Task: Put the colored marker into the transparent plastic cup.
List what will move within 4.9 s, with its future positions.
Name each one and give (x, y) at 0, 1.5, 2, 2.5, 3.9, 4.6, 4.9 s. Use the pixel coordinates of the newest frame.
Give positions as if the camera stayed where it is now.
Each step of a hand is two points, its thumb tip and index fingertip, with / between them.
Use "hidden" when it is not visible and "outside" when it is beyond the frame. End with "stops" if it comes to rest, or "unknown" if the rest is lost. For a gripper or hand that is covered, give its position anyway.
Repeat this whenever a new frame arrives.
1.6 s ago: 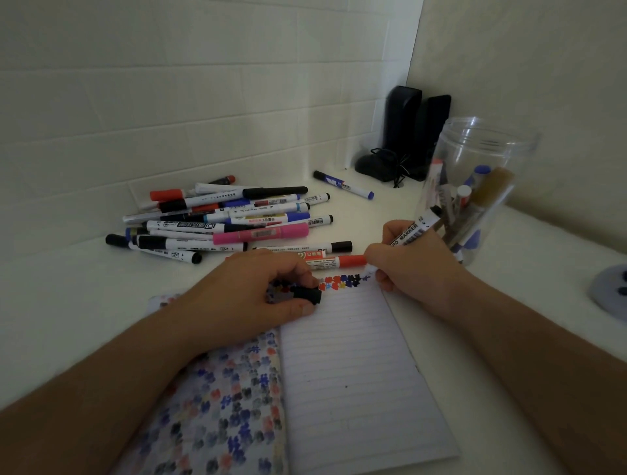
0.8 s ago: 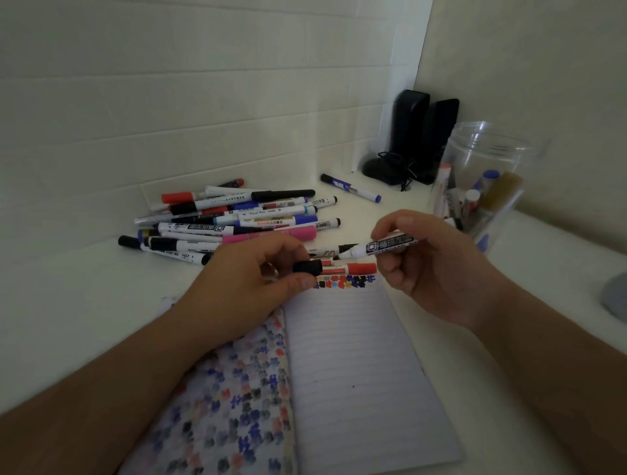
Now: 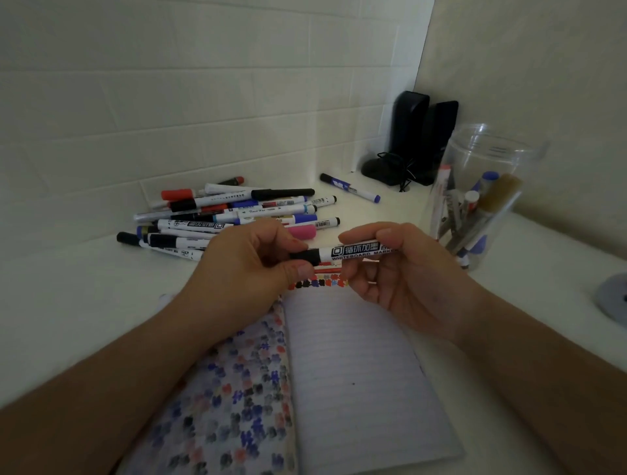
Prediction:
white marker with black label: (353, 251) (457, 206) stops
black marker cap: (306, 258) (436, 253) (436, 252) (436, 252) (436, 252) hidden hidden
red and white marker: (328, 271) (328, 271) (321, 270) (374, 262) (357, 281) (431, 241) (426, 241)
red marker cap: (361, 266) (361, 266) (353, 270) (357, 215) (334, 279) (320, 296) (319, 296)
left hand: (308, 271)/(306, 254) (297, 264)/(306, 247) (299, 268)/(303, 259) (302, 271)/(312, 231) (321, 279)/(320, 273) (321, 305)/(317, 289) (320, 303)/(318, 290)
right hand: (369, 238)/(341, 245) (460, 128)/(466, 171) (321, 273)/(324, 253) (376, 225)/(353, 235) (313, 304)/(340, 260) (375, 248)/(389, 254) (384, 255)/(402, 261)

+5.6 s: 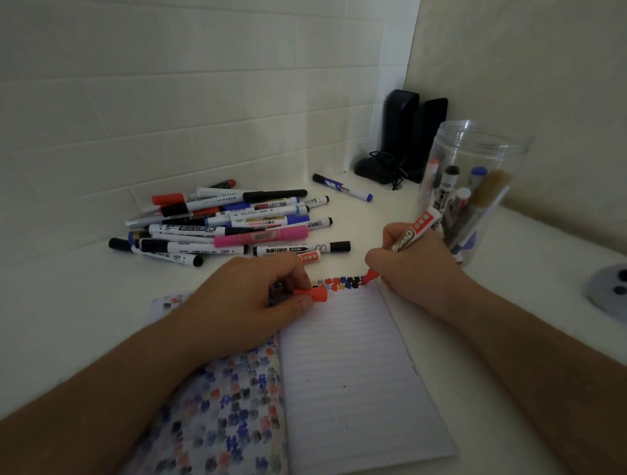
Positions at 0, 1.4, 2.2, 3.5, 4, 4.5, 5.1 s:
red and white marker: (408, 238) (410, 238) (382, 248) (333, 257) (324, 252) (394, 159) (474, 143)
red and white whiteboard marker: (304, 258) (304, 258) (304, 258) (304, 258) (304, 258) (304, 258) (287, 260)
red marker cap: (312, 294) (313, 294) (309, 271) (295, 259) (286, 253) (384, 122) (493, 93)
left hand: (313, 298)/(311, 287) (312, 298)/(312, 287) (300, 272)/(303, 269) (288, 261)/(289, 255) (282, 253)/(282, 249) (281, 257)/(277, 231) (272, 254)/(268, 257)
right hand: (370, 255)/(393, 259) (371, 255)/(393, 257) (383, 231)/(363, 246) (348, 252)/(336, 254) (334, 246)/(328, 251) (398, 157)/(383, 93) (467, 117)/(479, 70)

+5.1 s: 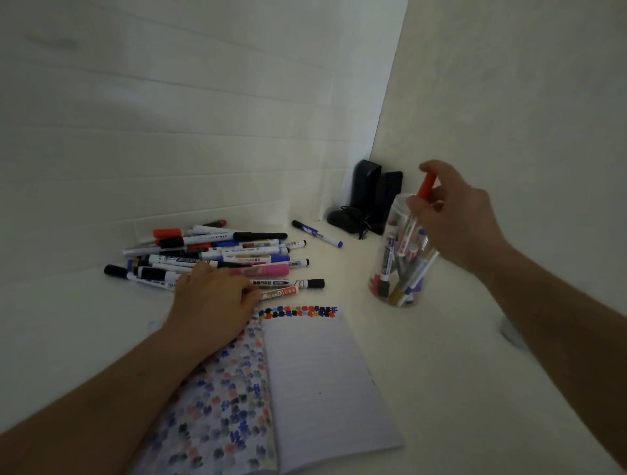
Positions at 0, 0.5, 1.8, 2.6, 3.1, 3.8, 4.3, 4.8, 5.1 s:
red and white marker: (414, 217) (401, 259) stops
red and white whiteboard marker: (272, 293) (296, 283) (308, 314) (390, 278) (378, 282) (370, 280) (375, 281) (378, 280) (373, 282)
red marker cap: (427, 185) (407, 246) stops
red marker cap: hidden hidden (297, 314) (301, 331) stops
left hand: (261, 287)/(255, 290) (277, 282)/(284, 281) (294, 322)/(294, 311) (301, 335)/(300, 322) stops
right hand: (413, 196)/(420, 166) (404, 203)/(402, 192) (300, 317)/(300, 307) (355, 282)/(365, 284) (341, 291)/(353, 297) (339, 289)/(358, 296) (344, 292)/(361, 297) (346, 290)/(361, 295) (343, 295)/(359, 298)

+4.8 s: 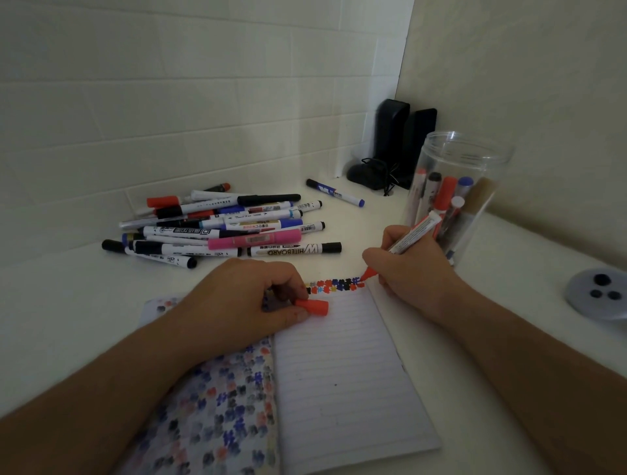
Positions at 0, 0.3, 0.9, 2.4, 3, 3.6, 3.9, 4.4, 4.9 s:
red and white whiteboard marker: (407, 242) (401, 244) (411, 241) (340, 259) (487, 88) (478, 151) (463, 161) (448, 186) hidden
red marker cap: (312, 307) (312, 307) (312, 295) (294, 260) (432, 144) (463, 201) hidden hidden hidden
transparent plastic cup: (456, 199) (456, 199) (456, 199) (456, 199) (456, 199) (456, 199) (436, 196) stops
left hand: (311, 312)/(310, 296) (311, 312)/(311, 296) (304, 302)/(310, 280) (285, 263)/(299, 250) (310, 286)/(319, 266) (303, 284)/(312, 270) (303, 284)/(313, 270) (305, 282)/(314, 276) (306, 285)/(317, 282)
right hand: (367, 256)/(385, 262) (364, 262)/(383, 265) (362, 248)/(384, 256) (349, 252)/(325, 249) (515, 40)/outside (476, 103)/(498, 79) (481, 115)/(509, 92) (451, 123)/(453, 156) (419, 157)/(432, 108)

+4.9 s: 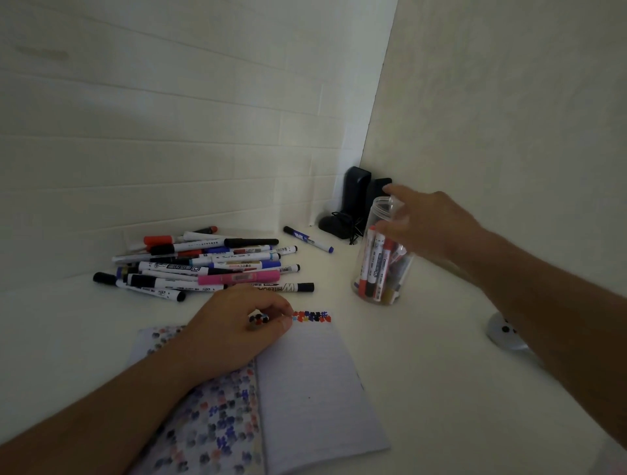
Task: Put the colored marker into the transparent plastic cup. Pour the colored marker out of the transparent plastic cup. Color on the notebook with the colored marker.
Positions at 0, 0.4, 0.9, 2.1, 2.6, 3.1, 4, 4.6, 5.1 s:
transparent plastic cup: (383, 252) (386, 252) (324, 237) (253, 249) (348, 220) (394, 252) (395, 244) stops
black and white whiteboard marker: (271, 287) (271, 287) (271, 287) (271, 287) (271, 287) (271, 287) (271, 287) (293, 242) (332, 270)
black marker cap: (306, 287) (306, 287) (306, 287) (306, 287) (306, 287) (306, 287) (306, 287) (290, 294) (275, 301)
pink highlighter: (239, 278) (239, 278) (239, 278) (239, 278) (239, 278) (239, 278) (239, 278) (268, 273) hidden
left hand: (288, 316)/(297, 314) (288, 317)/(299, 313) (275, 265)/(255, 228) (197, 225)/(251, 239) (271, 295)/(279, 261) (263, 294)/(271, 281) (260, 295)/(267, 279) (260, 282)/(263, 287) (289, 303)/(302, 291)
right hand: (376, 220)/(386, 185) (368, 221)/(389, 185) (322, 280)/(355, 218) (250, 314)/(282, 200) (364, 232)/(361, 164) (427, 247)/(380, 200) (333, 253)/(322, 242) (309, 271)/(306, 275) (284, 289)/(286, 295)

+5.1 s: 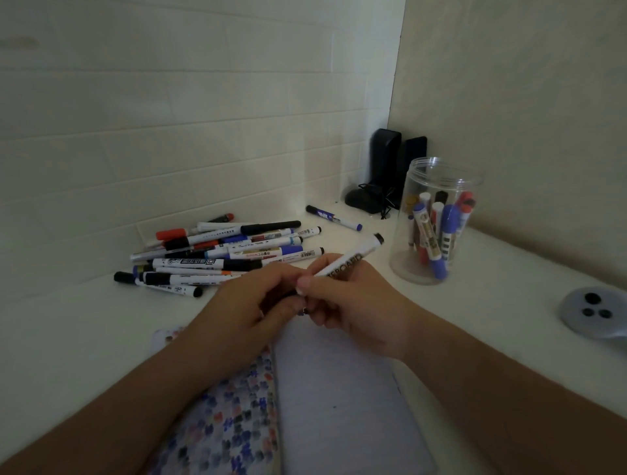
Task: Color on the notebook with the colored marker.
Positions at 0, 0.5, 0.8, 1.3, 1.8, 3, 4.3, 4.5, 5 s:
black and white whiteboard marker: (343, 262) (323, 269) (329, 270) (323, 271) (383, 245) (321, 275) (305, 284) stops
black marker cap: (290, 296) (280, 295) (274, 295) (263, 295) (266, 298) (246, 315) hidden hidden hidden
left hand: (305, 298)/(319, 283) (298, 293)/(295, 296) (304, 291)/(302, 296) (293, 286)/(301, 279) (281, 312)/(283, 282) (286, 344)/(276, 317) (267, 385)/(291, 321) (270, 388)/(295, 320) (275, 378)/(295, 319)
right hand: (299, 282)/(301, 288) (310, 263)/(314, 274) (314, 263)/(324, 275) (312, 260)/(317, 275) (365, 240)/(364, 246) (295, 294)/(300, 290) (289, 300)/(305, 303) stops

